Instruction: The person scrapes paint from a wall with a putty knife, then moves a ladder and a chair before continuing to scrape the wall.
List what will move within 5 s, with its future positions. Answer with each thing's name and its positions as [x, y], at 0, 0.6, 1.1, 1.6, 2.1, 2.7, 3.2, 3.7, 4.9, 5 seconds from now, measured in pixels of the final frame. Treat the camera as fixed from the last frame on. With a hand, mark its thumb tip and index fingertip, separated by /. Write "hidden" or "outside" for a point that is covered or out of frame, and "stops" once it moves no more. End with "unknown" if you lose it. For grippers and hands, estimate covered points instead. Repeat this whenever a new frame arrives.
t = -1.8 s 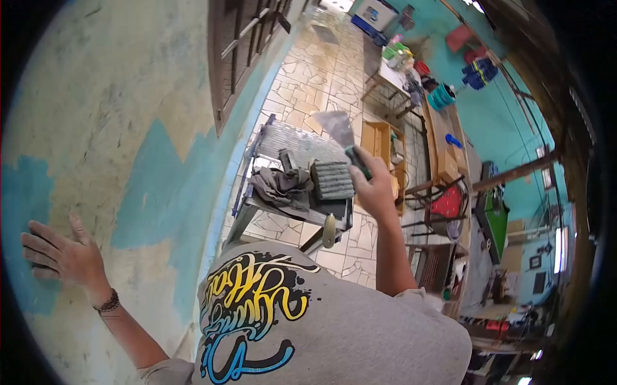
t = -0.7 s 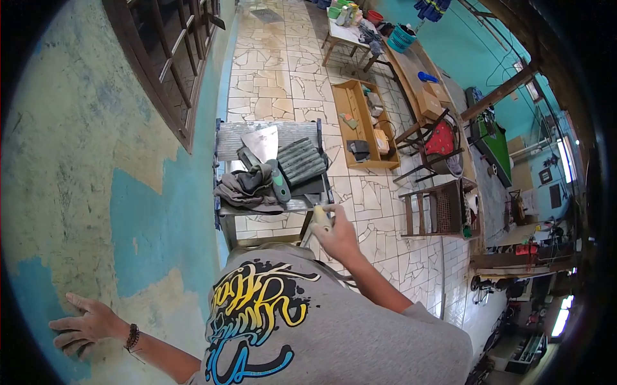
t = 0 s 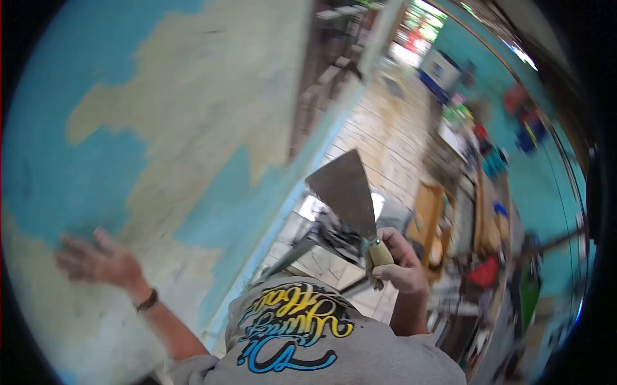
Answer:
wide putty knife with wooden handle: [357, 209] [144, 240] [143, 254] [135, 268] [133, 270] [124, 276] [106, 290] [95, 288] [82, 286] [81, 285]
left hand: [97, 228]/[64, 230] [180, 253]/[151, 229] [135, 251]/[148, 244] [122, 261]/[136, 260] [119, 263]/[132, 264] [157, 289]/[164, 288] [139, 306]/[153, 305] [136, 306]/[149, 308] [120, 303]/[135, 303] [118, 304]/[134, 302]
right hand: [375, 273]/[374, 239] [197, 248]/[184, 238] [172, 263]/[174, 270] [163, 278]/[157, 275] [165, 287]/[160, 285] [116, 269]/[120, 279] [94, 291]/[108, 304] [80, 291]/[96, 305] [67, 288]/[83, 298] [66, 287]/[83, 299]

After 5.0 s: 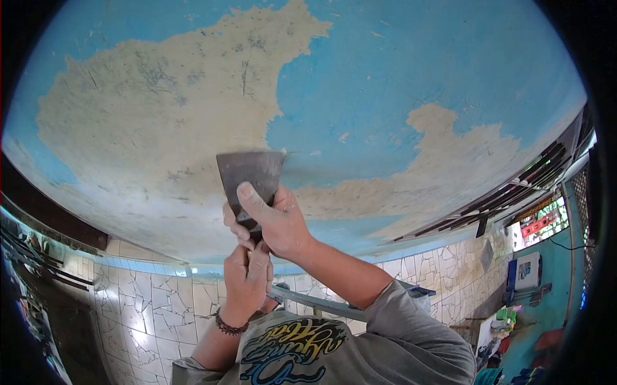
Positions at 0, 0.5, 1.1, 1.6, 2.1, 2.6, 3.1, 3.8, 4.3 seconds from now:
wide putty knife with wooden handle: [251, 195] [252, 188] [256, 178] [263, 160] [265, 178] [270, 147] [266, 168] [288, 131] [346, 251]
left hand: [258, 242]/[264, 251] [264, 240]/[268, 252] [268, 235]/[275, 246] [274, 222]/[280, 238] [283, 233]/[290, 249] [283, 215]/[290, 241] [283, 225]/[292, 250] [300, 202]/[306, 233] [301, 289]/[291, 281]
right hand: [242, 182]/[237, 206] [243, 170]/[234, 196] [245, 157]/[235, 186] [254, 131]/[243, 167] [253, 151]/[246, 182] [261, 111]/[247, 148] [256, 135]/[244, 157] [282, 83]/[260, 127] [338, 263]/[329, 271]

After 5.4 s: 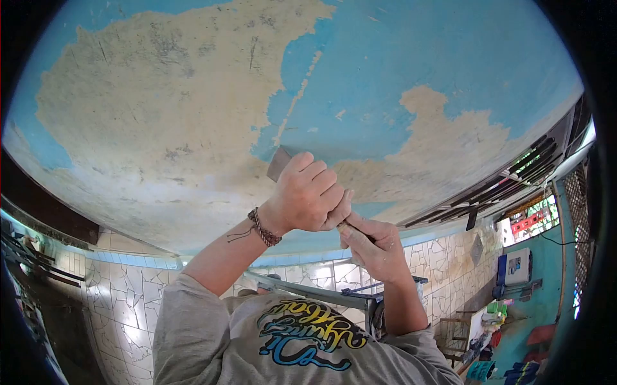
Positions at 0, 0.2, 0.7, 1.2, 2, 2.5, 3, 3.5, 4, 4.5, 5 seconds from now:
wide putty knife with wooden handle: [310, 190] [313, 188] [312, 194] [316, 196] [305, 200] [303, 201] [293, 194] [291, 198] [295, 201] [293, 198] [298, 194]
left hand: [341, 191]/[323, 202] [347, 189]/[326, 199] [341, 191]/[322, 205] [342, 190]/[323, 205] [336, 195]/[317, 207] [331, 194]/[313, 208] [324, 190]/[306, 205] [320, 193]/[304, 207] [323, 194]/[307, 209] [323, 194]/[307, 209] [330, 189]/[313, 205]
right hand: [342, 231]/[334, 212] [347, 232]/[340, 210] [346, 239]/[339, 218] [345, 237]/[342, 217] [333, 238]/[329, 219] [332, 238]/[326, 220] [323, 232]/[315, 218] [320, 237]/[314, 221] [321, 238]/[316, 221] [320, 234]/[315, 218] [330, 235]/[323, 217]

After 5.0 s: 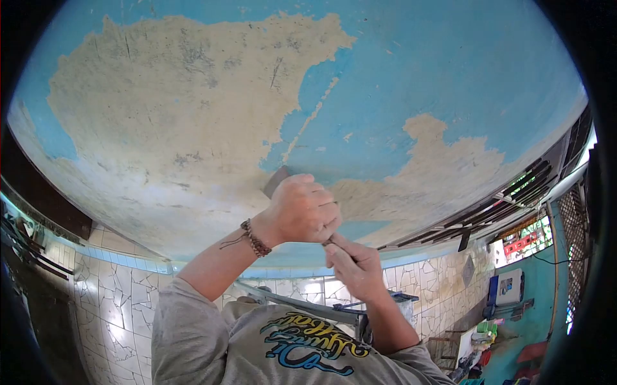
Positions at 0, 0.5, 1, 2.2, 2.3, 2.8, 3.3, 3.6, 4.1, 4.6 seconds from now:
wide putty knife with wooden handle: [302, 209] [310, 209] [301, 200] [314, 199] [314, 200] [317, 227] [308, 214] [311, 212] stops
left hand: [333, 205]/[316, 220] [338, 204]/[320, 220] [334, 198]/[319, 210] [341, 194]/[328, 208] [343, 195]/[329, 209] [340, 228]/[337, 228] [299, 212]/[302, 189] [302, 209]/[304, 189] [305, 211]/[309, 196] [304, 205]/[308, 193]
right hand: [329, 249]/[323, 233] [334, 253]/[330, 237] [334, 243]/[327, 227] [341, 243]/[336, 225] [342, 245]/[336, 226] [340, 260]/[333, 245] [334, 260]/[327, 233] [339, 255]/[332, 232] [342, 250]/[334, 230] [339, 248]/[335, 229]

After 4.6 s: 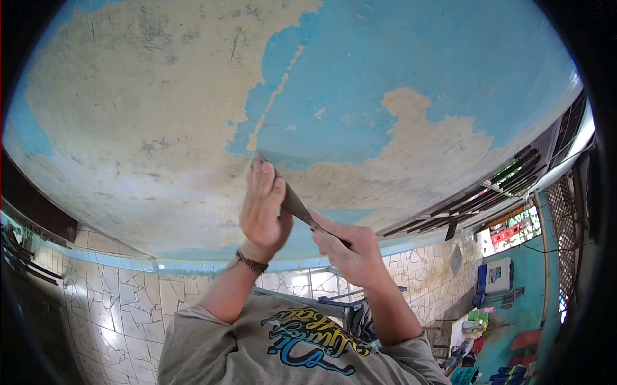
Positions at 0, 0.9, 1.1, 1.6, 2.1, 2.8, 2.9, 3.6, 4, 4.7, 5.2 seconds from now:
wide putty knife with wooden handle: [289, 197] [273, 197] [283, 200] [279, 198] [280, 201] [266, 198] [281, 200] [257, 198] [286, 204] [268, 208] [258, 208]
left hand: [278, 191]/[281, 177] [264, 187]/[267, 174] [267, 191]/[272, 178] [263, 192]/[269, 177] [266, 193]/[271, 182] [256, 192]/[260, 178] [266, 194]/[273, 182] [242, 189]/[248, 178] [269, 197]/[279, 186] [258, 202]/[260, 190] [251, 206]/[250, 189]
right hand: [316, 237]/[312, 217] [305, 236]/[300, 212] [309, 239]/[303, 217] [304, 235]/[300, 214] [305, 238]/[301, 218] [296, 238]/[291, 218] [301, 238]/[297, 217] [286, 238]/[284, 217] [308, 239]/[304, 223] [291, 242]/[291, 223] [281, 244]/[282, 224]

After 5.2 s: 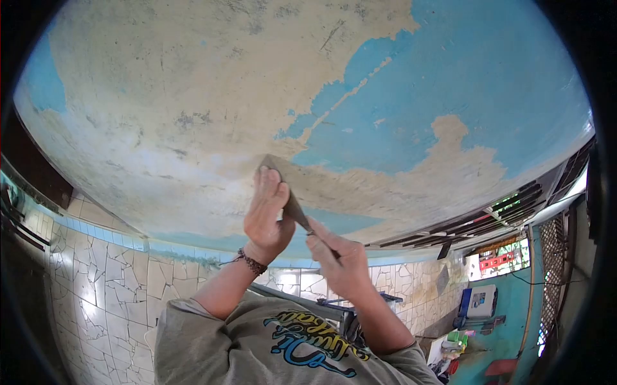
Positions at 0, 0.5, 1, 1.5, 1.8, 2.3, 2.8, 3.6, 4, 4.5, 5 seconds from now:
wide putty knife with wooden handle: [291, 204] [296, 190] [309, 189] [318, 189] [311, 182] [314, 190] [313, 189] [317, 188] [320, 196] [301, 189] [293, 189]
left hand: [281, 201]/[288, 184] [287, 181]/[296, 167] [294, 178]/[307, 166] [300, 178]/[314, 164] [295, 171]/[307, 157] [297, 179]/[312, 165] [292, 179]/[307, 169] [299, 180]/[313, 169] [303, 188]/[315, 176] [290, 183]/[303, 168] [274, 182]/[288, 165]
right hand: [311, 243]/[312, 223] [317, 235]/[315, 212] [334, 234]/[332, 212] [342, 234]/[338, 213] [337, 233]/[333, 208] [334, 238]/[331, 216] [334, 235]/[329, 214] [342, 233]/[338, 212] [337, 238]/[335, 216] [325, 235]/[322, 212] [314, 233]/[311, 211]

